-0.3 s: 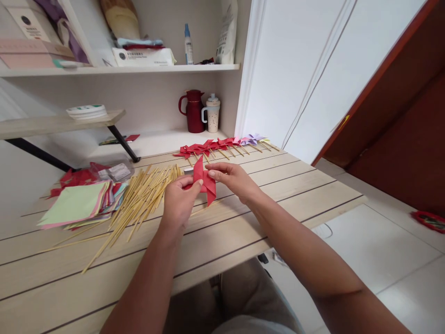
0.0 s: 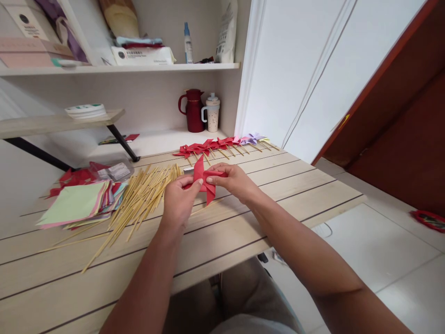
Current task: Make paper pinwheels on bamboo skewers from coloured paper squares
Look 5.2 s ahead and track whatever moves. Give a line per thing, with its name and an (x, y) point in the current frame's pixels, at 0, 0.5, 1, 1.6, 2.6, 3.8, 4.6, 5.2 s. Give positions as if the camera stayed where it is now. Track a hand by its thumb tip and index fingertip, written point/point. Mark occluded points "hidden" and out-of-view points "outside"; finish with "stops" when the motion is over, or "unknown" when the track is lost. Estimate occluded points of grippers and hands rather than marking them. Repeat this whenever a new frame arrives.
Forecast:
red paper pinwheel: (204, 179) (204, 178) (204, 178) (201, 178) (200, 177) (197, 171) (203, 178) (205, 184)
right hand: (205, 181)/(206, 178) (205, 178)/(206, 178) (204, 179)/(206, 179) (205, 176)/(213, 176) (210, 170)/(206, 170) (211, 164)/(215, 163) (203, 184)/(203, 170) (204, 184)/(209, 183)

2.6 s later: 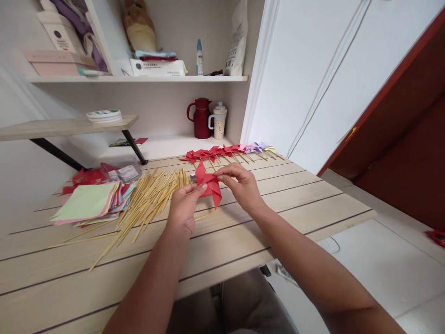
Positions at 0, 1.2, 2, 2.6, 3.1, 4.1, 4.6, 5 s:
right hand: (218, 176)/(214, 176) (220, 171)/(222, 169) (210, 189)/(211, 176) (212, 190)/(216, 189) (214, 181)/(214, 180) (213, 183)/(214, 181) (232, 158)/(221, 170) (216, 175)/(220, 173)

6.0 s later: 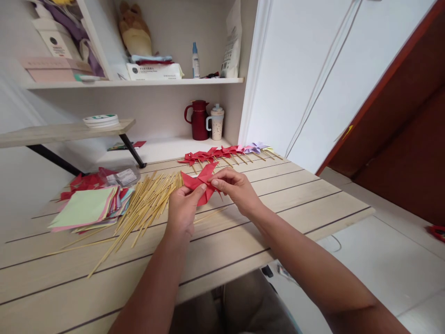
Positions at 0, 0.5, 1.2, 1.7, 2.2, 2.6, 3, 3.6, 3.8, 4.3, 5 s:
right hand: (210, 181)/(211, 182) (214, 178)/(213, 178) (213, 179)/(217, 168) (211, 184)/(219, 183) (214, 175)/(216, 180) (213, 181)/(216, 178) (212, 179)/(217, 184) (213, 180)/(215, 179) (211, 181)/(216, 181) (210, 185)/(213, 184) (210, 184)/(219, 189)

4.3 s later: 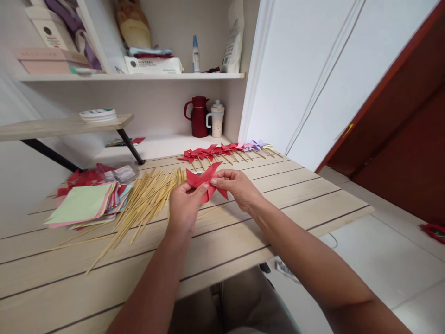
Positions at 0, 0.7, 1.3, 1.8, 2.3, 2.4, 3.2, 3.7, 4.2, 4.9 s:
red paper pinwheel: (207, 181) (207, 181) (208, 178) (208, 180) (208, 180) (204, 178) (181, 172) (167, 169) (173, 173) (165, 176)
left hand: (211, 184)/(207, 180) (212, 184)/(207, 181) (215, 184)/(208, 177) (210, 182)/(204, 178) (209, 182)/(204, 178) (206, 180)/(201, 178) (186, 174)/(181, 172) (172, 171)/(166, 174) (176, 174)/(173, 178) (169, 180)/(164, 183)
right hand: (209, 181)/(213, 181) (210, 181)/(219, 186) (212, 178)/(218, 183) (212, 179)/(218, 185) (209, 179)/(218, 186) (213, 172)/(215, 181) (211, 180)/(214, 183) (209, 189)/(210, 192) (207, 188)/(209, 192) (195, 176)/(196, 177)

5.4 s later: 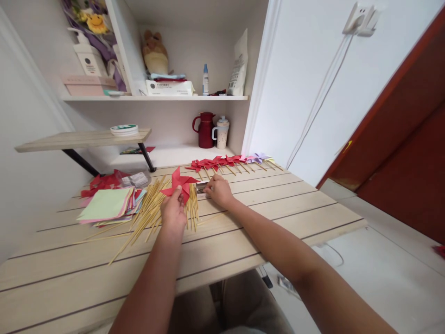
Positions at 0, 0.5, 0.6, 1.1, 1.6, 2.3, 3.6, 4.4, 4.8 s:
red paper pinwheel: (179, 185) (183, 184) (183, 184) (183, 184) (182, 184) (185, 183) (188, 183) stops
left hand: (182, 187)/(177, 192) (184, 186)/(181, 190) (185, 185)/(181, 190) (186, 185)/(182, 191) (185, 187)/(181, 191) (187, 187)/(184, 189) (189, 187)/(187, 188) stops

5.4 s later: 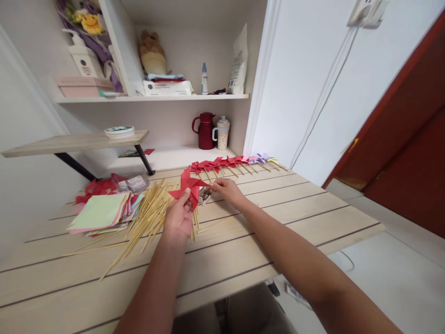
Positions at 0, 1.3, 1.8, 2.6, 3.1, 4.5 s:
right hand: (210, 185)/(211, 193) (210, 191)/(214, 194) (212, 188)/(216, 194) (214, 182)/(219, 191) (221, 178)/(218, 175) (210, 193)/(209, 196)

